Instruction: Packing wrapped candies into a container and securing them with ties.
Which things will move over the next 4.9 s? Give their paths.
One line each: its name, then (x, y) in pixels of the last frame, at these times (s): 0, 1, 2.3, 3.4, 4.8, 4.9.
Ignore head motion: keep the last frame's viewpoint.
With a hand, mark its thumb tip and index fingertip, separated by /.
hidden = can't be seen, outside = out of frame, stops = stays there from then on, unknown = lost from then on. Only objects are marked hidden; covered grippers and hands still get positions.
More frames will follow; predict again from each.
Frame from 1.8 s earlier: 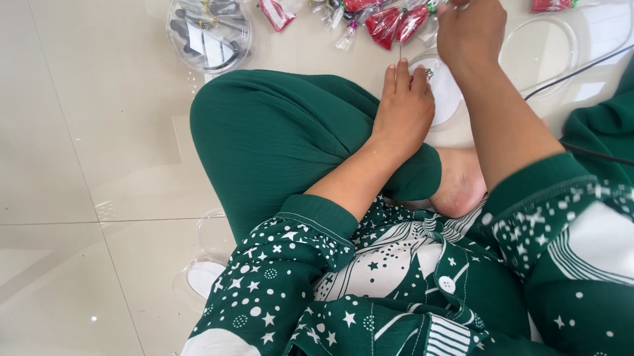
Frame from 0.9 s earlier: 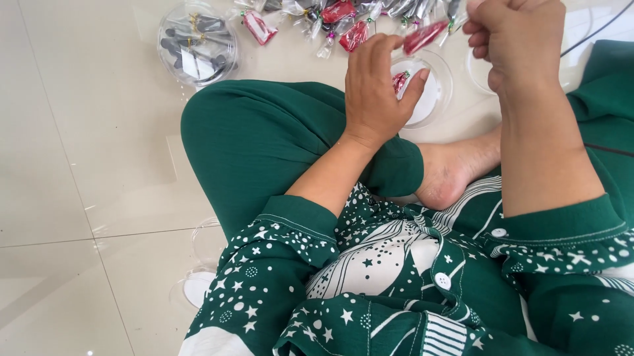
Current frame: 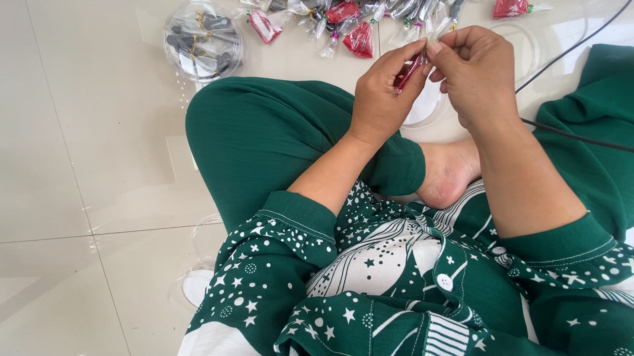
red candy in clear wrapper: (407, 73) (411, 78) (411, 99) (407, 108) (407, 93) (405, 94)
green metallic twist tie: hidden (428, 64) (457, 52) (416, 94) (436, 78) (435, 80)
left hand: (426, 69)/(423, 40) (420, 85)/(422, 62) (422, 71)/(425, 67) (409, 92)/(410, 105) (412, 69)/(411, 76) (410, 68)/(409, 78)
right hand: (433, 47)/(438, 46) (446, 50)/(450, 46) (494, 38)/(494, 37) (430, 80)/(429, 78) (476, 67)/(476, 66) (469, 71)/(472, 64)

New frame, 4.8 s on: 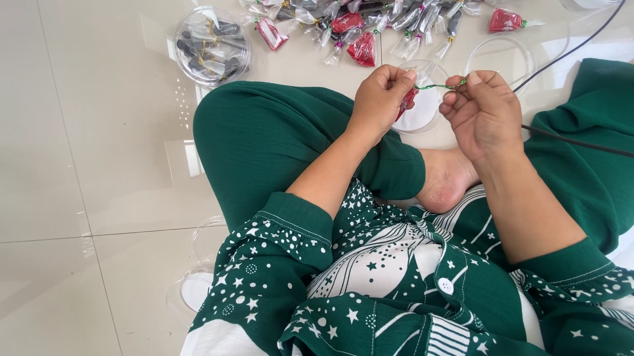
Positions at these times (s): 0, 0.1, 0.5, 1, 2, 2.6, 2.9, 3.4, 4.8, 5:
red candy in clear wrapper: (407, 101) (405, 101) (405, 100) (412, 103) hidden (407, 118) (403, 137) hidden (422, 114) (426, 117)
green metallic twist tie: (436, 86) (434, 89) (419, 94) (421, 96) hidden (418, 103) (414, 132) hidden (431, 88) (430, 91)
left hand: (412, 77)/(411, 84) (410, 76)/(408, 86) (410, 76)/(405, 89) (418, 81)/(416, 93) (401, 105)/(404, 110) (412, 93)/(416, 99) (411, 122)/(413, 130) (399, 106)/(400, 108) (429, 95)/(426, 85) (428, 94)/(426, 87)
right hand: (474, 77)/(474, 76) (467, 80)/(470, 74) (428, 104)/(432, 97) (431, 102)/(431, 102) (418, 102)/(419, 105) (422, 108)/(426, 113) (424, 125)/(424, 126) (416, 101)/(417, 106) (442, 87)/(439, 92) (435, 90)/(430, 94)

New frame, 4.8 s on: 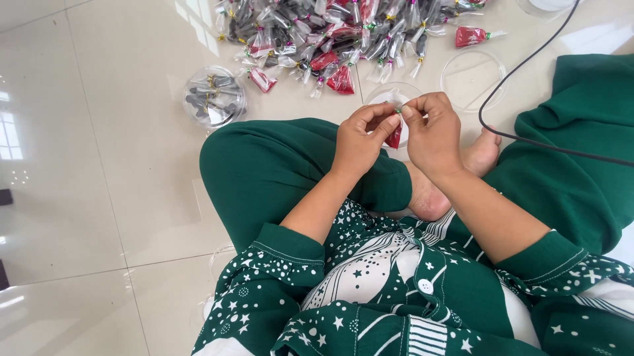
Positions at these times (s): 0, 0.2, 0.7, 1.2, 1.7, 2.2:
red candy in clear wrapper: (394, 134) (398, 136) (398, 139) (397, 141) (399, 141) (393, 147)
green metallic twist tie: (398, 111) (397, 114) (393, 121) (397, 122) (405, 125) (401, 128)
left hand: (397, 117)/(394, 108) (396, 116)/(394, 110) (387, 112)/(394, 109) (388, 115)/(395, 110) (390, 116)/(396, 115) (393, 119)/(400, 120)
right hand: (408, 108)/(406, 113) (401, 112)/(396, 116) (395, 114)/(393, 113) (399, 111)/(398, 111) (406, 111)/(407, 120) (409, 114)/(407, 119)

